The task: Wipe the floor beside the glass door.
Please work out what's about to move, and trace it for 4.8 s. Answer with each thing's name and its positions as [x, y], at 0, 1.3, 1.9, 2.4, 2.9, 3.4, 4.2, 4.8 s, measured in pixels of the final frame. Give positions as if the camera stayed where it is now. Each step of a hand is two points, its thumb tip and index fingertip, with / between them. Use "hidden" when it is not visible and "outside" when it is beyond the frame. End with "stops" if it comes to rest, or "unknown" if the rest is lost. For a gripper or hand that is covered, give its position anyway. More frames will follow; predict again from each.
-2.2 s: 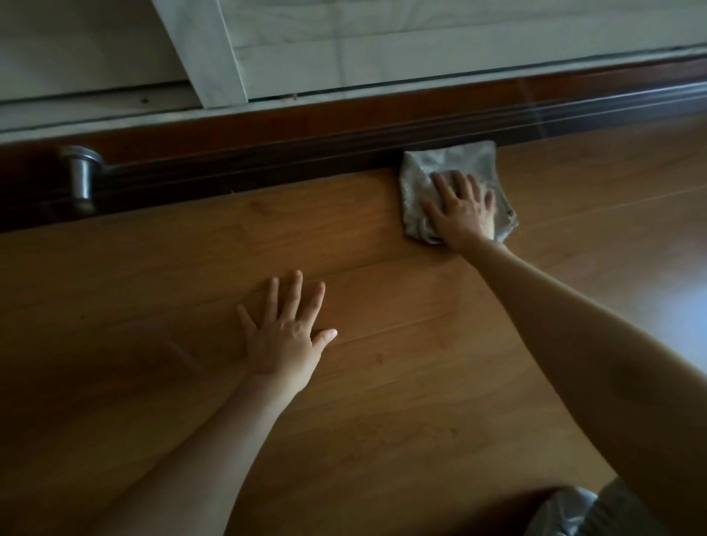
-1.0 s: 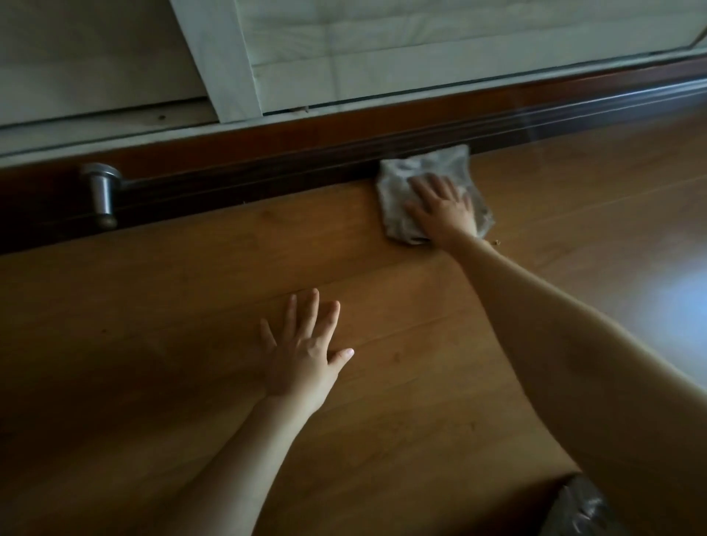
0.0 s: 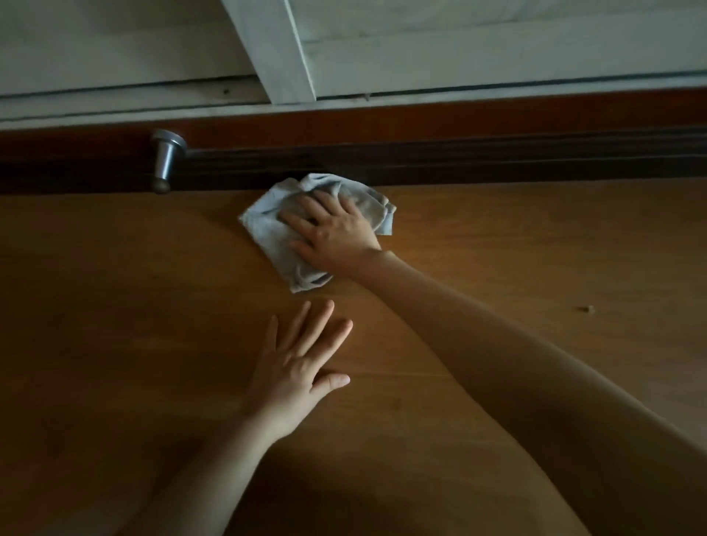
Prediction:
light gray cleaning cloth: [314, 227] [272, 224] [165, 231] [297, 236] [331, 225] [238, 222] [393, 228] [394, 215]
left hand: [348, 377]/[349, 324] [134, 373]/[149, 324] [126, 379]/[136, 323] [131, 389]/[142, 331] [130, 376]/[135, 321] [129, 378]/[137, 322] [119, 381]/[140, 328] [124, 381]/[145, 329]
right hand: [293, 242]/[284, 211] [242, 237]/[253, 206] [139, 247]/[149, 214] [267, 236]/[290, 208] [305, 226]/[325, 198] [210, 231]/[227, 204] [360, 227]/[391, 201] [361, 215]/[387, 189]

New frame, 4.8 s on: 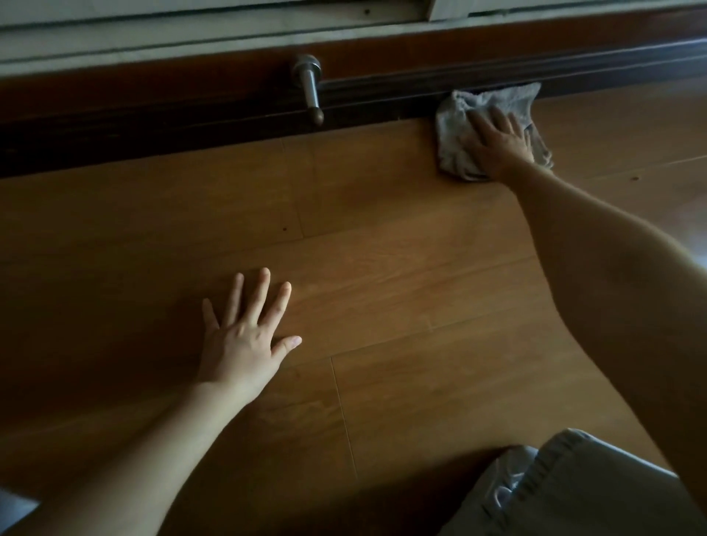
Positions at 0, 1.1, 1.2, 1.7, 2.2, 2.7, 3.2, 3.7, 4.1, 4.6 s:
light gray cleaning cloth: [490, 133] [338, 162] [401, 152] [301, 171] [243, 182] [316, 177] [266, 176] [121, 196] [174, 190] [207, 190]
left hand: [299, 335]/[285, 286] [301, 332]/[287, 278] [302, 331]/[288, 276] [301, 330]/[288, 276] [303, 330]/[290, 277] [305, 326]/[291, 274] [259, 330]/[236, 283] [142, 346]/[95, 303] [148, 358]/[111, 306] [142, 354]/[110, 304]
right hand: [463, 137]/[472, 113] [323, 184]/[318, 154] [377, 156]/[381, 131] [281, 185]/[283, 155] [226, 201]/[223, 167] [293, 195]/[295, 163] [257, 195]/[239, 170] [107, 220]/[80, 190] [150, 210]/[151, 177] [183, 203]/[193, 169]

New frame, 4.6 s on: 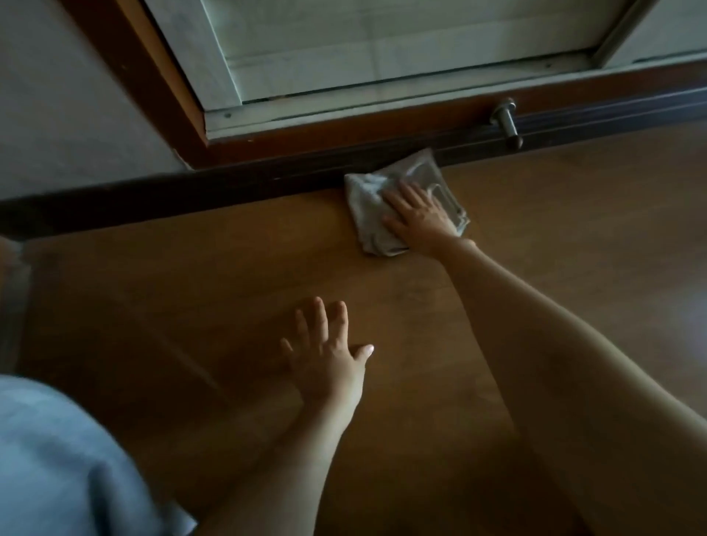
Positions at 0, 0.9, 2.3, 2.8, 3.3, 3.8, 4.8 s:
light gray cleaning cloth: [402, 206] [465, 193] [479, 186] [457, 188] [319, 218] [259, 230] [242, 236]
left hand: [372, 339]/[341, 297] [367, 339]/[342, 296] [365, 346]/[341, 305] [366, 343]/[341, 301] [367, 351]/[342, 308] [344, 360]/[323, 317] [264, 378]/[230, 347]
right hand: [386, 217]/[387, 190] [441, 203]/[447, 181] [453, 192]/[459, 172] [439, 201]/[439, 183] [310, 237]/[304, 213] [250, 251]/[247, 231] [244, 256]/[230, 237]

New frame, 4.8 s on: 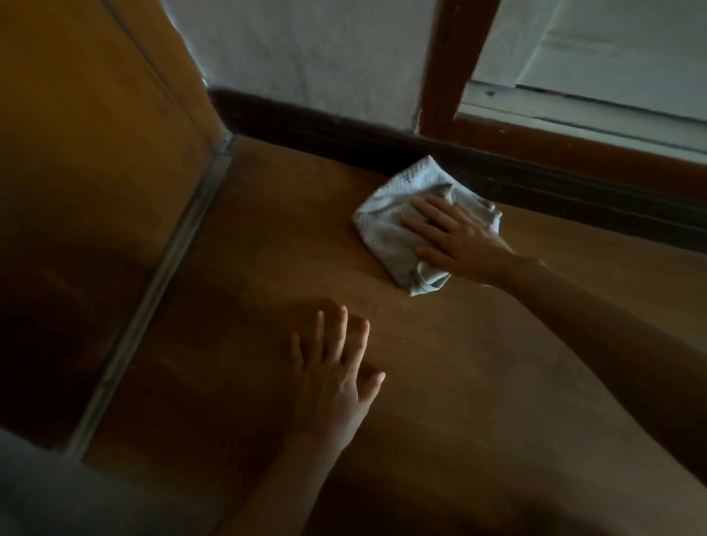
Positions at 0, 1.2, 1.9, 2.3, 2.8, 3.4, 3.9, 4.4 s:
light gray cleaning cloth: [424, 222] [333, 192] [261, 172] [249, 170] [257, 170] [256, 169] [260, 171] [251, 173]
right hand: [420, 245]/[408, 215] [331, 217]/[324, 186] [266, 192]/[253, 162] [251, 191]/[240, 162] [261, 196]/[251, 165] [253, 193]/[243, 160] [260, 196]/[248, 162] [245, 203]/[233, 168]

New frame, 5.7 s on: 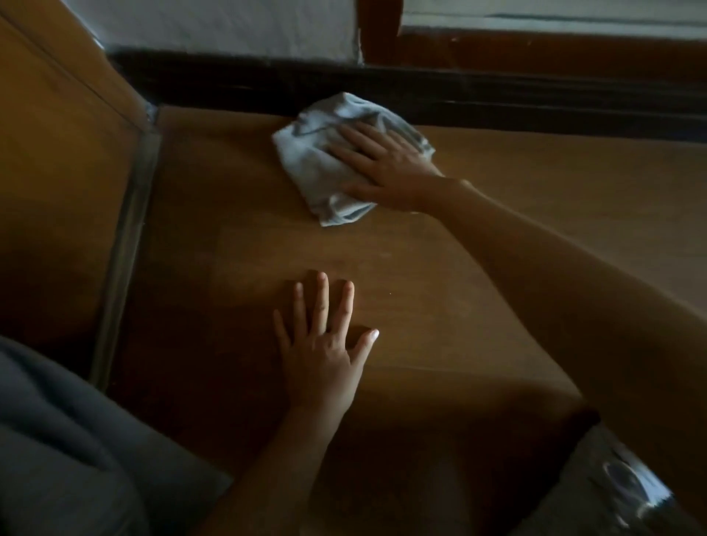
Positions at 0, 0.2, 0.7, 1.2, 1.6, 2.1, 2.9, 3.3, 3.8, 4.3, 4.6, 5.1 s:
light gray cleaning cloth: [348, 156] [366, 160] [370, 158] [338, 158] [544, 168] [550, 162] [690, 182] [571, 174] [574, 171] [491, 195] [444, 187] [310, 154]
left hand: [374, 331]/[347, 287] [374, 331]/[347, 286] [374, 332]/[346, 287] [374, 332]/[345, 288] [372, 333]/[345, 288] [370, 334]/[344, 290] [471, 362]/[463, 298] [472, 360]/[463, 298] [474, 359]/[463, 297] [435, 331]/[424, 284] [384, 283]/[356, 252] [295, 282]/[262, 261]
right hand: [344, 186]/[335, 144] [358, 187]/[346, 147] [363, 193]/[354, 150] [333, 193]/[327, 148] [511, 190]/[530, 150] [531, 187]/[539, 147] [644, 196]/[673, 172] [555, 203]/[560, 166] [529, 194]/[557, 153] [470, 215]/[481, 178] [438, 201]/[443, 167] [309, 180]/[306, 142]

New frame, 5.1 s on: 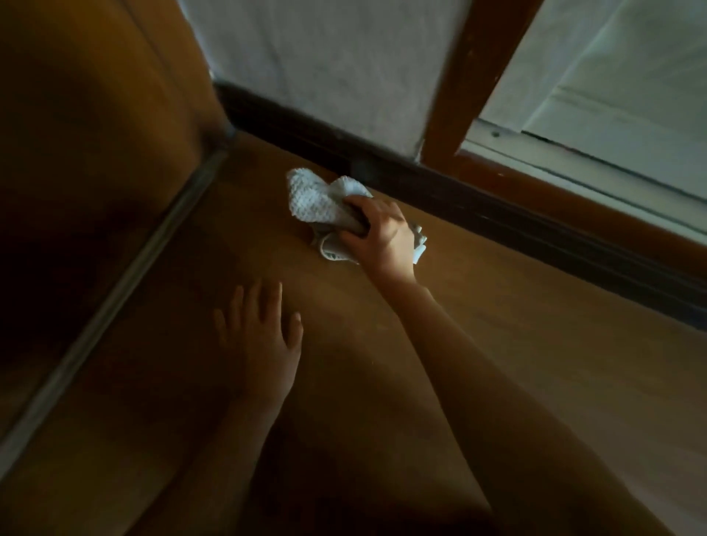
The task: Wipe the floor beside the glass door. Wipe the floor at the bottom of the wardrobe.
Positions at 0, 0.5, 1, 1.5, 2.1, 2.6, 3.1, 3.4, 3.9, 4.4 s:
light gray cleaning cloth: [348, 216] [345, 273] hidden hidden hidden hidden hidden outside outside outside
left hand: [292, 319]/[271, 289] [227, 447]/[186, 393] unknown
right hand: [339, 237]/[349, 205] [327, 286]/[320, 241] unknown

